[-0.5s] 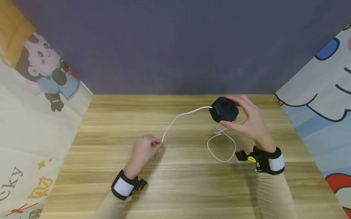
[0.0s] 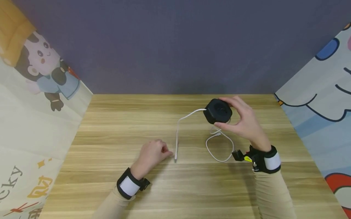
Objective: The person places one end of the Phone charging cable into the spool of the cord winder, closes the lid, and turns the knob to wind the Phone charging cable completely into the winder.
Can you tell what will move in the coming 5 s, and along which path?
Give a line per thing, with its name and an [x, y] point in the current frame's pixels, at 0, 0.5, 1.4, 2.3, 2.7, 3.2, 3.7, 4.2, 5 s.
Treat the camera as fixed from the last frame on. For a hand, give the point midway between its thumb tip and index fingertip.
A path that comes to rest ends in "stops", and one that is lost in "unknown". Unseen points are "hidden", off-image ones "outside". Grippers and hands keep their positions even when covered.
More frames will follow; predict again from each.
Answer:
black hexagonal cord winder: [218, 112] [215, 112] [211, 110] [222, 108] [222, 107] [222, 107] [222, 108] [219, 108] [225, 97]
white phone charging cable: [191, 114] [195, 112] [196, 109] [194, 106] [194, 106] [195, 106] [195, 107] [194, 106] [194, 109]
left hand: [171, 156] [182, 120] [196, 111] [178, 114] [176, 115] [174, 117] [173, 118] [176, 122] [186, 132]
right hand: [220, 113] [217, 112] [213, 111] [223, 109] [225, 108] [225, 109] [224, 109] [222, 109] [227, 95]

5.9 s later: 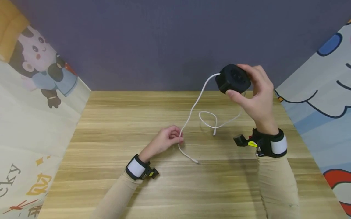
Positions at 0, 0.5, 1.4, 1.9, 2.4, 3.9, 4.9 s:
black hexagonal cord winder: [233, 80] [232, 78] [225, 81] [221, 85] [219, 87] [207, 95] [201, 86]
white phone charging cable: [195, 105] [194, 106] [189, 107] [190, 116] [186, 117] [190, 129] [202, 130]
left hand: [184, 139] [184, 141] [183, 141] [178, 140] [170, 113] [206, 96] [202, 86]
right hand: [236, 78] [234, 75] [228, 79] [223, 83] [221, 85] [210, 94] [210, 125]

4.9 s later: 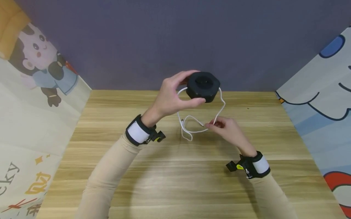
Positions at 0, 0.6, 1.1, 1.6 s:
white phone charging cable: [203, 131] [218, 140] [212, 148] [205, 142]
right hand: [211, 125] [231, 112] [217, 116] [212, 120]

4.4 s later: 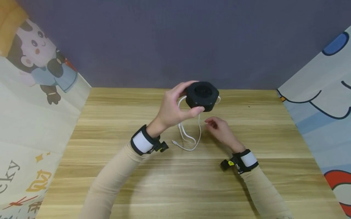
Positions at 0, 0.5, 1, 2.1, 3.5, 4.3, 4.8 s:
black hexagonal cord winder: [202, 96] [202, 101] [201, 106] [199, 118] [194, 128] [192, 132] [192, 134]
white phone charging cable: [199, 136] [198, 138] [198, 141] [194, 145] [195, 106] [194, 106] [193, 110]
left hand: [202, 95] [201, 101] [201, 106] [200, 119] [194, 129] [193, 134] [193, 135]
right hand: [209, 123] [223, 105] [221, 106] [205, 120] [199, 129] [197, 134] [196, 136]

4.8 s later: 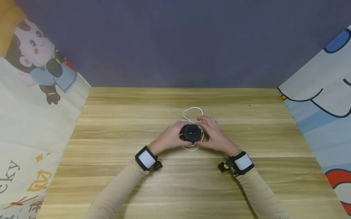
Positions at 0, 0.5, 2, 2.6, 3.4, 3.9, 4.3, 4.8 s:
right hand: [196, 135] [196, 136] [200, 133] [202, 133] [205, 130] [202, 130] [198, 132] [196, 133]

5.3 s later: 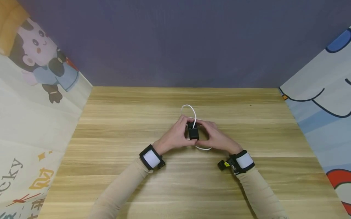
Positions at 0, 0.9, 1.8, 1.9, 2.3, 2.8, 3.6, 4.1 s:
left hand: [197, 131] [192, 133] [189, 138] [189, 138] [187, 130] [193, 131] [197, 133] [196, 133]

